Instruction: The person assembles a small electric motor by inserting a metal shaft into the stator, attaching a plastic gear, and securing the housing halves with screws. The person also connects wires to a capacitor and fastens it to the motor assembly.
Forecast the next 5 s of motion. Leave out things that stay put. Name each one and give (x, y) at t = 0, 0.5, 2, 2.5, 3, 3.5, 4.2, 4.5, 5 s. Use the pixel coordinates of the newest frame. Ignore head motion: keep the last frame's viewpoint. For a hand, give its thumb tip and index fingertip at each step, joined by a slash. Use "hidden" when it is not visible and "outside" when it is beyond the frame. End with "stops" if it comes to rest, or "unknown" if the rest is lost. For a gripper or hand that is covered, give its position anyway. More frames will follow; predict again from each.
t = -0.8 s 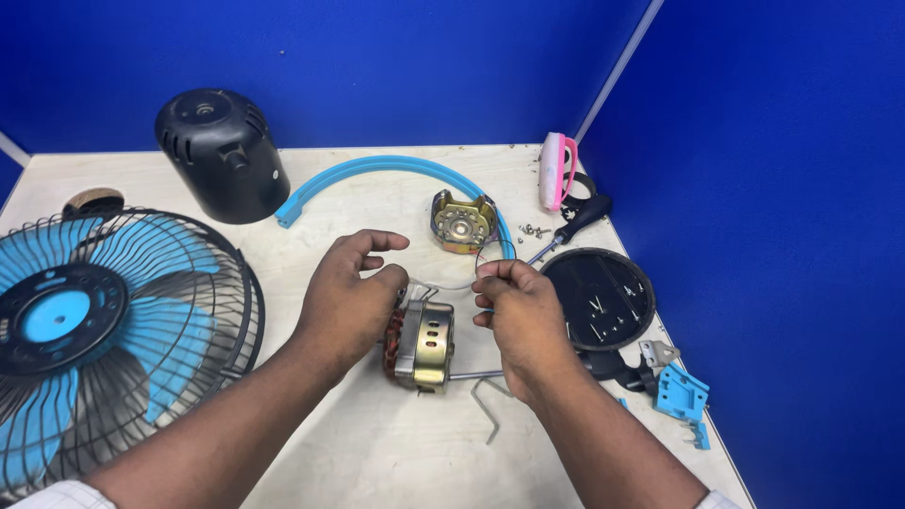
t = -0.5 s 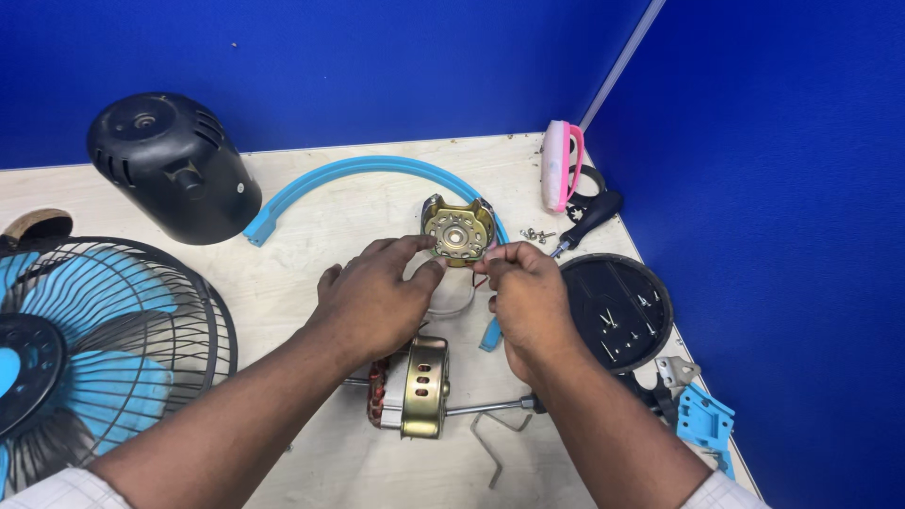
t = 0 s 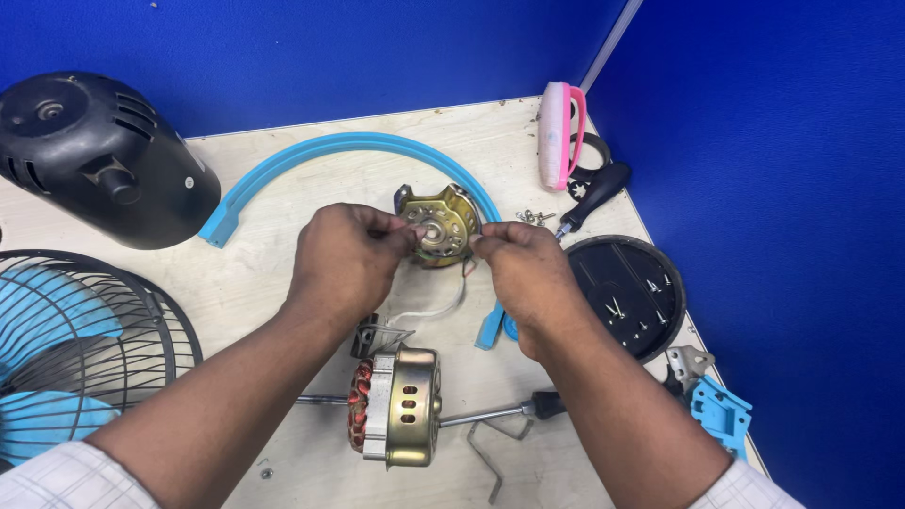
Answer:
brass motor end cover: (438, 226) (263, 246) (279, 426) (283, 429) (291, 409) (299, 393) (317, 394) (319, 409) (349, 405)
motor stator with brass housing and shaft: (396, 406) (396, 406) (355, 452) (366, 446) (370, 423) (362, 437) (377, 439) (373, 458) (397, 439)
small black wired capacitor: (365, 336) (365, 336) (344, 356) (346, 356) (356, 336) (356, 342) (380, 340) (420, 296) (452, 324)
left hand: (413, 241)/(404, 246) (239, 278)/(188, 247) (283, 482)/(263, 424) (299, 468)/(265, 437) (297, 445)/(280, 397) (310, 424)/(294, 380) (334, 431)/(302, 372) (380, 473)/(312, 368) (413, 491)/(345, 377)
right hand: (474, 242)/(469, 243) (397, 324)/(445, 303) (352, 481)/(375, 392) (357, 490)/(393, 382) (370, 329)/(390, 327) (351, 343)/(352, 346) (365, 330)/(373, 330) (429, 302)/(417, 285) (467, 334)/(456, 314)

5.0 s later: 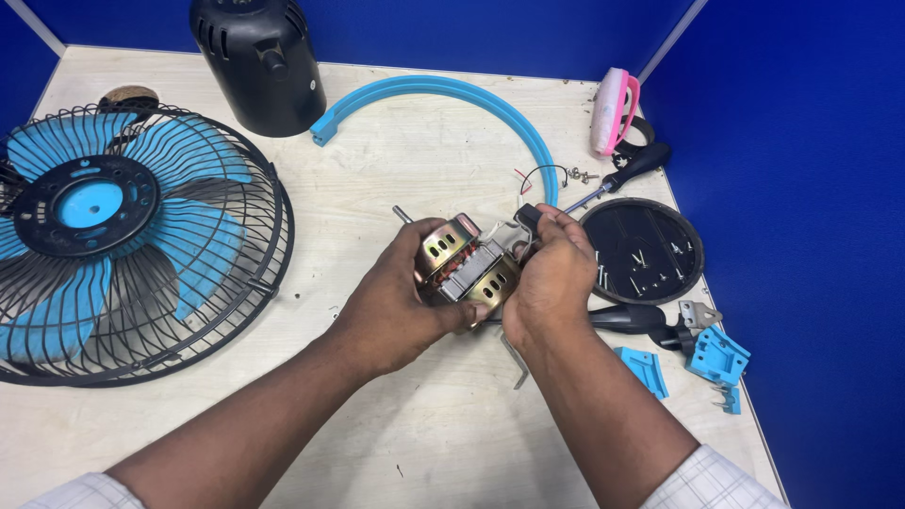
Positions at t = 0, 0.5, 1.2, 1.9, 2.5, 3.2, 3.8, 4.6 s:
brass motor end cover: (445, 247) (449, 250) (442, 249) (433, 252) (426, 246) (412, 253) (413, 244) (426, 240)
motor stator with brass housing and shaft: (481, 279) (477, 276) (465, 278) (463, 279) (456, 276) (438, 286) stops
small black wired capacitor: (529, 218) (529, 214) (517, 205) (488, 225) (487, 230) hidden hidden hidden
long silver screw: hidden hidden hidden hidden (518, 267) (483, 262) (443, 250) (436, 262)
left hand: (493, 312)/(442, 231) (496, 327)/(451, 230) (478, 333)/(433, 248) (469, 324)/(421, 241) (463, 310)/(401, 229) (440, 305)/(399, 214) (434, 277)/(414, 231) (420, 267)/(413, 248)
right hand: (544, 220)/(537, 204) (547, 215)/(540, 200) (536, 205)/(529, 194) (517, 273)/(516, 254) (499, 272)/(501, 254) (476, 263)/(488, 255) (442, 264)/(453, 260) (435, 282)/(452, 279)

